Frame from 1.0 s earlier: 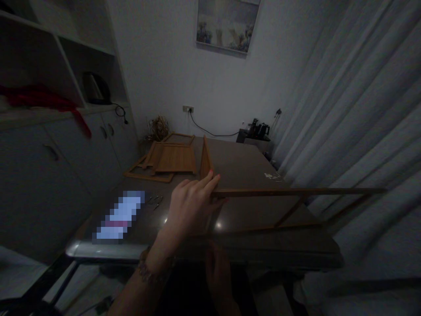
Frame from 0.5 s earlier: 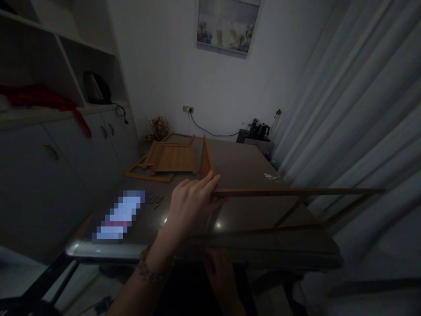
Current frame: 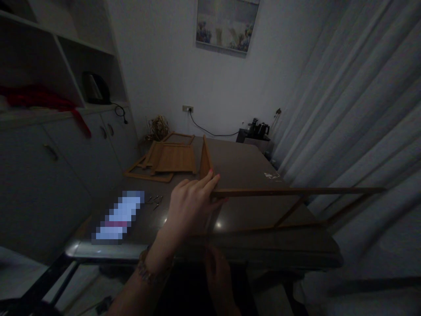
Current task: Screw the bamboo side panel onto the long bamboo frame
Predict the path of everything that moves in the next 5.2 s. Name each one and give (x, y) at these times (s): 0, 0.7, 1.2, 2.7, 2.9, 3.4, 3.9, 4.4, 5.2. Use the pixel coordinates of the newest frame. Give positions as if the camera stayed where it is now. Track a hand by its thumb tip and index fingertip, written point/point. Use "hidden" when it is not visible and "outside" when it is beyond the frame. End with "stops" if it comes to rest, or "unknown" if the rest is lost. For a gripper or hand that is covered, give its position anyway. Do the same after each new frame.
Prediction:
right hand: (209, 255)/(205, 247) (204, 263)/(203, 251) (213, 253)/(208, 243) (203, 261)/(201, 251) (204, 256)/(200, 252) (210, 256)/(206, 247) (208, 256)/(204, 248) (209, 254)/(205, 248) (213, 253)/(210, 242)

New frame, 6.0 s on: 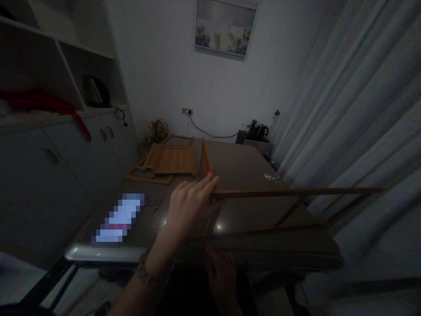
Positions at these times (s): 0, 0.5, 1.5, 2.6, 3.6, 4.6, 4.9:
right hand: (210, 260)/(204, 249) (207, 257)/(206, 248) (209, 256)/(206, 244) (211, 249)/(208, 245) (210, 252)/(206, 259) (205, 258)/(203, 255) (209, 259)/(206, 252)

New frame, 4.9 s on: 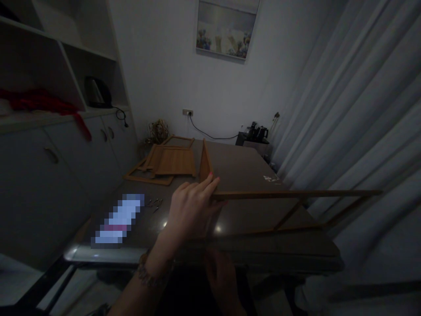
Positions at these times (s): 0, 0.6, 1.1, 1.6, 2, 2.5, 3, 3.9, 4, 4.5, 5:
right hand: (209, 261)/(206, 253) (209, 255)/(209, 250) (207, 260)/(204, 255) (207, 259)/(200, 264) (206, 263)/(203, 250) (208, 260)/(207, 251) (211, 256)/(209, 248) (207, 262)/(198, 259) (207, 260)/(199, 262) (209, 263)/(203, 255) (213, 256)/(210, 249)

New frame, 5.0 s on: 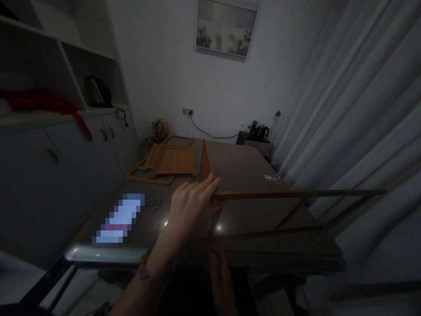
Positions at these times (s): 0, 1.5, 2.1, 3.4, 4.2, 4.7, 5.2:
right hand: (213, 256)/(210, 249) (207, 262)/(205, 251) (208, 261)/(205, 249) (210, 258)/(211, 248) (207, 265)/(200, 264) (208, 264)/(204, 254) (209, 262)/(205, 256)

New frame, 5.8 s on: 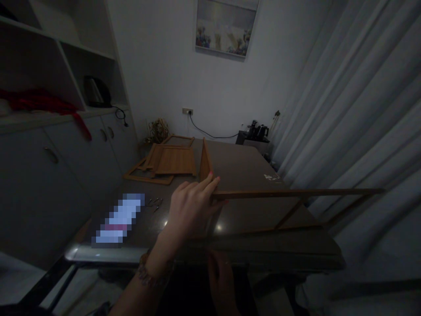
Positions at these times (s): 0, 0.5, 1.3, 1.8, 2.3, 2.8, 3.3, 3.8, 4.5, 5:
right hand: (211, 260)/(207, 251) (209, 262)/(205, 255) (206, 263)/(198, 252) (204, 263)/(196, 257) (209, 261)/(204, 255) (208, 261)/(206, 264) (207, 265)/(205, 261) (209, 263)/(202, 256) (209, 268)/(201, 261) (209, 266)/(206, 265)

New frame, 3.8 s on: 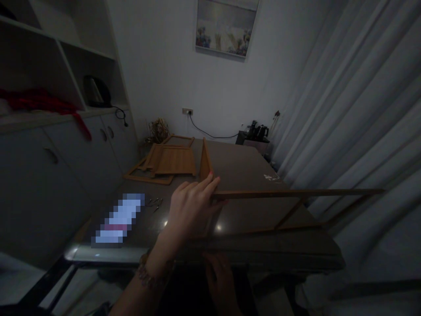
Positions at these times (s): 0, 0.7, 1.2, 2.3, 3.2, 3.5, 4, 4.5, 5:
right hand: (209, 263)/(202, 256) (209, 268)/(201, 261) (209, 266)/(206, 265) (203, 265)/(201, 261) (209, 263)/(203, 252) (211, 265)/(202, 258) (208, 265)/(201, 259) (205, 265)/(202, 260) (208, 263)/(205, 254)

